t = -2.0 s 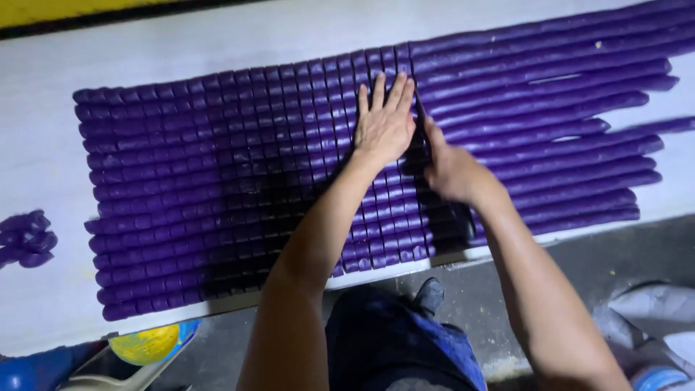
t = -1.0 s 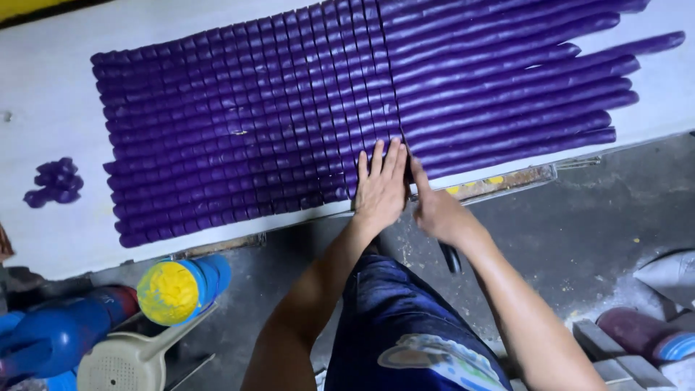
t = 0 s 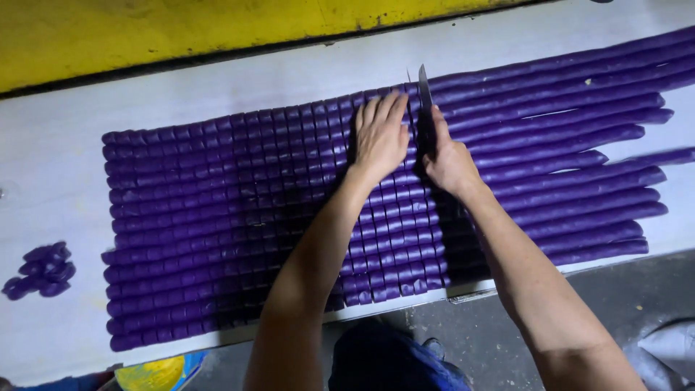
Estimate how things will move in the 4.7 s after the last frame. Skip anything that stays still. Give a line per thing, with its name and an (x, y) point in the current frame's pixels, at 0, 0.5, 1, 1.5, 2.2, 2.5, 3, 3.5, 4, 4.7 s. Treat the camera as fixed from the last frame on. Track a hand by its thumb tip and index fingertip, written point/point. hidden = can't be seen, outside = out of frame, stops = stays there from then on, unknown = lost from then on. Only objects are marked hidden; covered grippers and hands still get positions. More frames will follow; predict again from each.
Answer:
black-handled kitchen knife: (439, 141) (433, 124) (451, 185) (470, 279) (526, 381) (481, 213) (451, 139) (455, 150) (473, 225) (496, 316)
left hand: (405, 128)/(405, 96) (411, 104)/(411, 82) (418, 157)/(420, 127) (431, 205)/(433, 171) (442, 278)/(443, 245) (433, 244)/(435, 215) (423, 109)/(422, 77) (425, 105)/(423, 78) (434, 157)/(435, 125) (461, 268)/(466, 234)
right hand: (426, 157)/(433, 110) (427, 134)/(426, 86) (439, 193)/(436, 152) (456, 299)/(453, 241) outside/(510, 334) (473, 232)/(482, 178) (438, 154)/(444, 108) (448, 168)/(444, 114) (458, 243)/(456, 192) (487, 324)/(479, 273)

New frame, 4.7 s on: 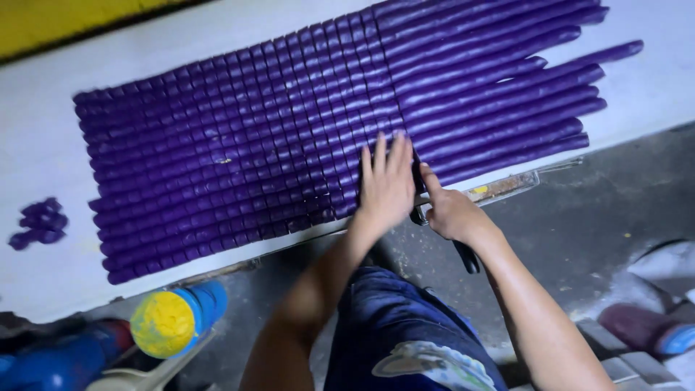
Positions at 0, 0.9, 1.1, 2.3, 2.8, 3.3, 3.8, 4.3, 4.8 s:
black-handled kitchen knife: (439, 209) (424, 97) (409, 60) (411, 67) (427, 131) (440, 174) (454, 218) (465, 140) (416, 42)
left hand: (410, 175)/(410, 142) (425, 189)/(411, 157) (424, 186)/(409, 156) (385, 33)/outside (394, 81)/(391, 49) (402, 119)/(401, 87) (420, 179)/(419, 147) (434, 181)/(432, 151) (382, 79)/(377, 55)
right hand: (430, 215)/(422, 174) (415, 114)/(418, 60) (397, 79)/(401, 26) (408, 80)/(398, 40) (421, 143)/(415, 104) (435, 193)/(429, 146) (447, 232)/(439, 179) (460, 159)/(461, 103) (404, 61)/(405, 11)

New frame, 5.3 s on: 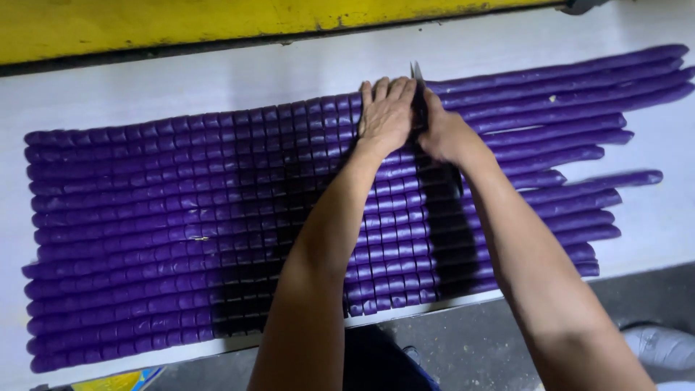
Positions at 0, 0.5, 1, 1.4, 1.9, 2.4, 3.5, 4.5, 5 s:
black-handled kitchen knife: (434, 128) (445, 175) (452, 241) (466, 307) outside (469, 190) (462, 170) (488, 320) outside
left hand: (408, 107)/(413, 81) (418, 152)/(423, 121) (424, 206)/(428, 169) (434, 243)/(439, 210) (438, 288)/(440, 253) (437, 259)/(438, 230) (427, 107)/(425, 78) (440, 208)/(442, 176) (452, 285)/(456, 252)
right hand: (426, 139)/(427, 87) (427, 194)/(428, 142) (443, 251)/(442, 203) (456, 326)/(455, 267) outside/(481, 365) (458, 204)/(472, 155) (456, 185)/(449, 132) (483, 341)/(473, 280) outside/(494, 352)

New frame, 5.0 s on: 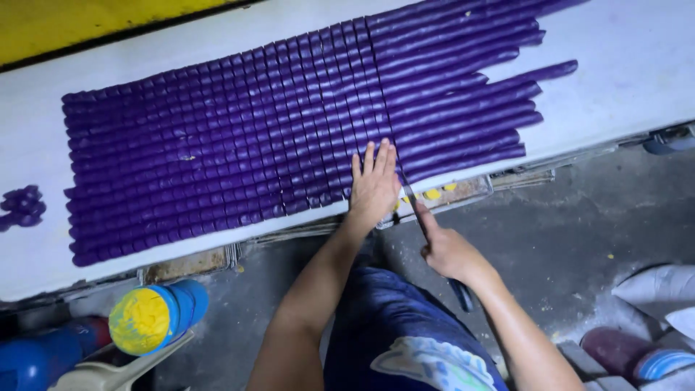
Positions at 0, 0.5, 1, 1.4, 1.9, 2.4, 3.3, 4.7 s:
black-handled kitchen knife: (432, 239) (441, 164) (393, 60) (393, 59) (388, 49) (397, 74) (424, 175) (402, 52)
left hand: (394, 176)/(393, 147) (408, 178)/(392, 148) (387, 141)/(380, 120) (368, 36)/(362, 9) (372, 33)/(368, 12) (379, 70)/(379, 42) (402, 155)/(401, 128) (370, 63)/(366, 37)
right hand: (424, 250)/(417, 207) (436, 180)/(437, 128) (385, 75)/(386, 31) (385, 70)/(386, 31) (382, 59)/(376, 19) (382, 87)/(381, 53) (416, 188)/(411, 145) (394, 67)/(396, 24)

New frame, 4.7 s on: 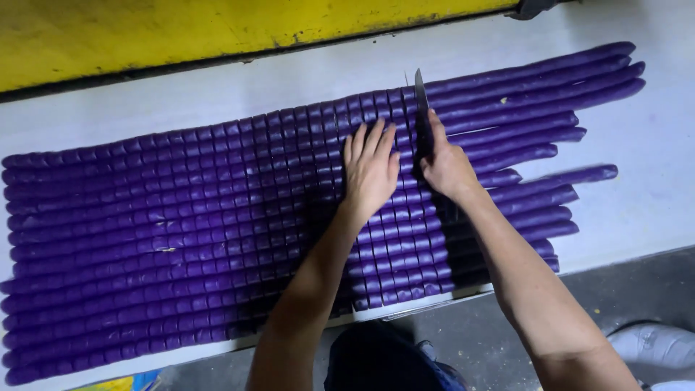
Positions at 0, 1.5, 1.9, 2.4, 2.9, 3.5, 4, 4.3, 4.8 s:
black-handled kitchen knife: (434, 147) (459, 235) (475, 302) outside (475, 197) (455, 144) (457, 142) (466, 173) (480, 241)
left hand: (396, 155)/(394, 126) (423, 183)/(426, 149) (427, 212)/(429, 180) (442, 280)/(444, 248) (445, 263)/(446, 232) (420, 110)/(422, 77) (423, 108)/(422, 82) (432, 134)/(433, 99) (438, 180)/(441, 147)
right hand: (423, 161)/(430, 113) (446, 251)/(442, 199) (468, 325)/(460, 267) outside/(483, 346) (467, 213)/(475, 162) (442, 159)/(446, 111) (442, 160)/(438, 115) (460, 185)/(448, 136) (470, 257)/(462, 208)

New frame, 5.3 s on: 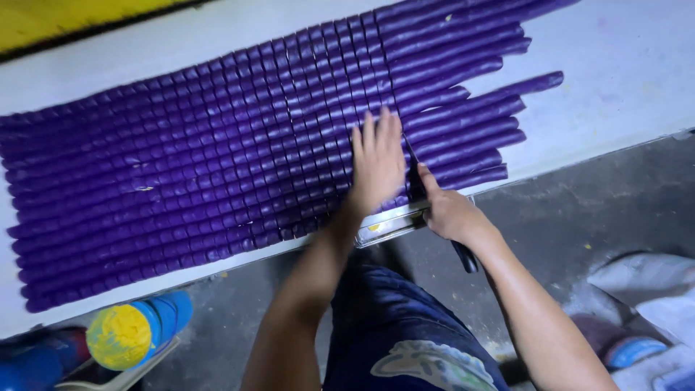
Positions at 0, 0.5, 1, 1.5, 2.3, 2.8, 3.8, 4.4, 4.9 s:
black-handled kitchen knife: (437, 204) (478, 274) (440, 120) (408, 57) (415, 65) (422, 110) (450, 204) (478, 167) (419, 51)
left hand: (397, 149)/(397, 116) (407, 187)/(406, 156) (425, 188)/(410, 155) (377, 83)/(372, 52) (383, 31)/(380, 2) (393, 73)/(391, 42) (419, 188)/(418, 155) (437, 186)/(435, 154) (379, 94)/(372, 65)
right hand: (428, 217)/(420, 171) (471, 288)/(462, 239) (434, 137)/(436, 86) (399, 74)/(399, 24) (411, 81)/(399, 36) (411, 127)/(405, 85) (440, 220)/(433, 168) (473, 190)/(476, 130) (409, 70)/(411, 18)

